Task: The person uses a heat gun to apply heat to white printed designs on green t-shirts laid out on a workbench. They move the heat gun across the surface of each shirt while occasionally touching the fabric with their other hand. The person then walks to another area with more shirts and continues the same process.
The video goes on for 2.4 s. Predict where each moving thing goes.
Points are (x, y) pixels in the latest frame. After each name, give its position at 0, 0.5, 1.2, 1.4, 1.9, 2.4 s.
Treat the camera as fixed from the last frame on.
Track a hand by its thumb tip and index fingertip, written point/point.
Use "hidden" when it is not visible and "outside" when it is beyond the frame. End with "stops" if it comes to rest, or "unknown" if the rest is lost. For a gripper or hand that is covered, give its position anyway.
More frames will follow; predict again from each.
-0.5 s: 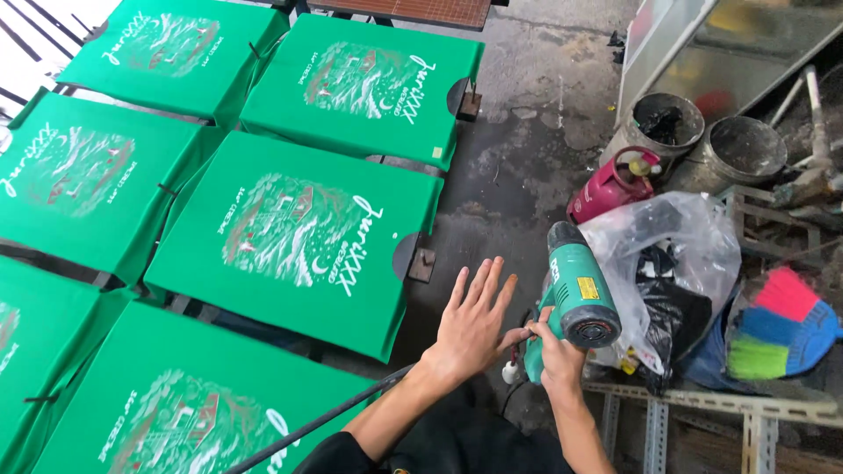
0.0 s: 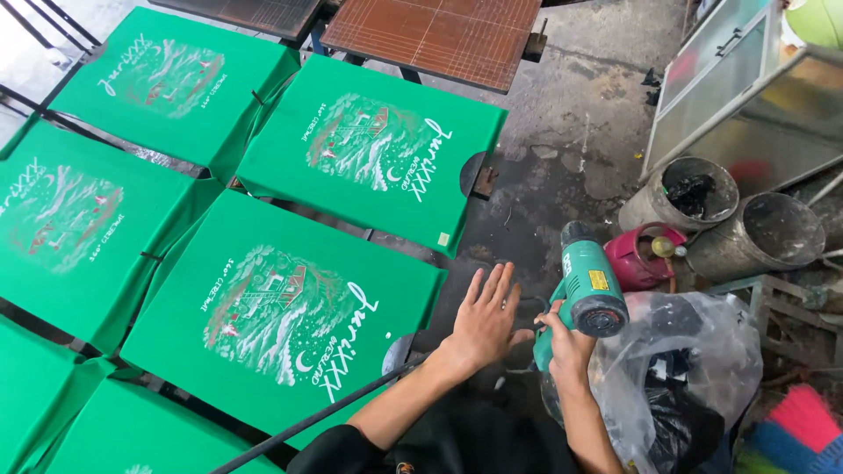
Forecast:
green heat gun: (587, 284) (580, 209) (605, 154) (595, 164) (584, 172) (572, 175)
black power cable: (323, 413) (330, 321) outside outside outside outside
left hand: (534, 338)/(517, 286) (544, 261)/(532, 254) (446, 454)/(450, 453) (434, 468)/(430, 469) outside (467, 396)/(464, 408)
right hand: (540, 316)/(555, 319) (550, 241)/(559, 237) (585, 193)/(598, 179) (575, 202)/(586, 188) (567, 213)/(578, 198) (581, 194)/(564, 193)

